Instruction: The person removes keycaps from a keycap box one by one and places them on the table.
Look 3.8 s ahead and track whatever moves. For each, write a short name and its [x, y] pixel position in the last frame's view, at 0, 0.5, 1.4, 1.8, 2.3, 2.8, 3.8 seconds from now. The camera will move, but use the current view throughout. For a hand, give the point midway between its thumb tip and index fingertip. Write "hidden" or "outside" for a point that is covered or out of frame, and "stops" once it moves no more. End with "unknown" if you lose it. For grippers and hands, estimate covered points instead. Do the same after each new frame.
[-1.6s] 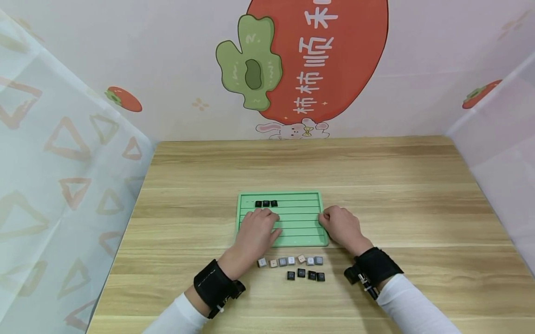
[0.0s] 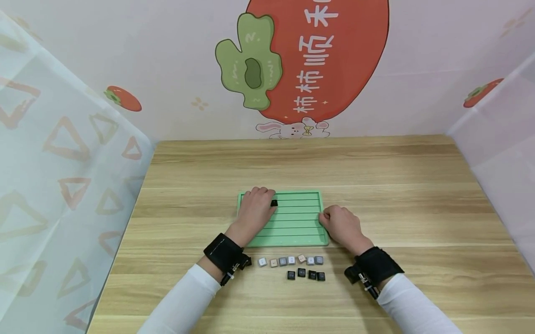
black keycap: [274, 203] [275, 203] [275, 201] [277, 200] [277, 203] [276, 211] [277, 224]
left hand: [271, 202] [271, 204] [271, 203] [273, 204] [274, 207] [273, 214] [275, 228]

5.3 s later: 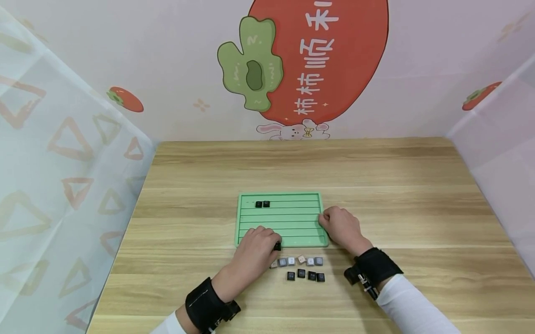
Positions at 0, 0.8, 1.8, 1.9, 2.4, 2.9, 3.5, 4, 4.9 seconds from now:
black keycap: [278, 246] [279, 261] [281, 273] stops
left hand: [275, 249] [278, 263] [279, 276] [279, 277] [278, 279] [278, 280] [282, 273] [277, 257] [267, 236]

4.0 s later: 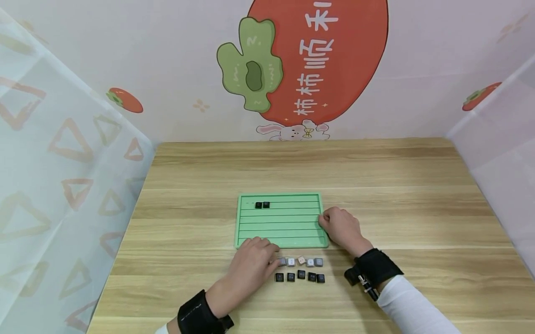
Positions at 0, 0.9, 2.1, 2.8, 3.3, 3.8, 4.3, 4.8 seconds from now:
left hand: [277, 258] [267, 236] [257, 211] [264, 204] [264, 206] [263, 207] [262, 206] [261, 210]

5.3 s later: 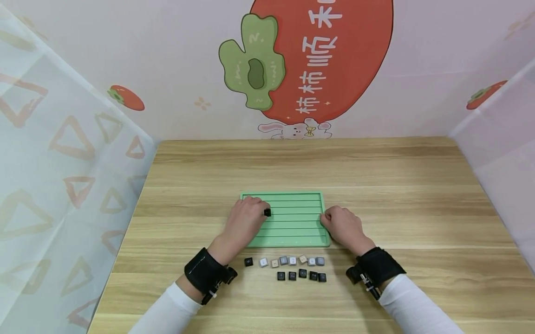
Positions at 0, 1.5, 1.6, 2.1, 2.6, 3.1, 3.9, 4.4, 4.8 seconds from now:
black keycap: [267, 212] [269, 233] [269, 235] [269, 245] [270, 254] [270, 266] [271, 269] stops
left hand: [264, 215] [265, 237] [265, 238] [266, 249] [267, 258] [268, 268] [268, 272] stops

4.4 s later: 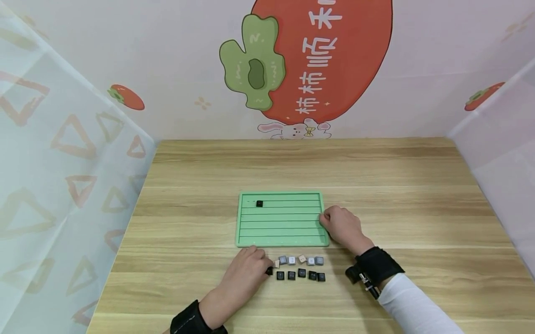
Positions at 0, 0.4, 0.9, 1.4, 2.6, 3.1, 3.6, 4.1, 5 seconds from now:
left hand: [267, 274] [266, 275] [267, 275] [268, 274] [266, 260] [265, 252] [262, 244] [259, 235] [252, 220]

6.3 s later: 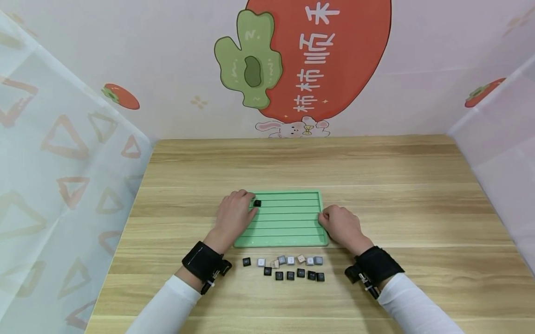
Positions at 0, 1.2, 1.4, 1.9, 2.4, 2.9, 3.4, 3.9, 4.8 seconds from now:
black keycap: [257, 203] [259, 202] [259, 202] [259, 204] [255, 208] [253, 211] [254, 217] [255, 224] [256, 238]
left hand: [252, 203] [256, 204] [256, 205] [256, 207] [254, 211] [252, 214] [252, 219] [253, 226] [254, 241]

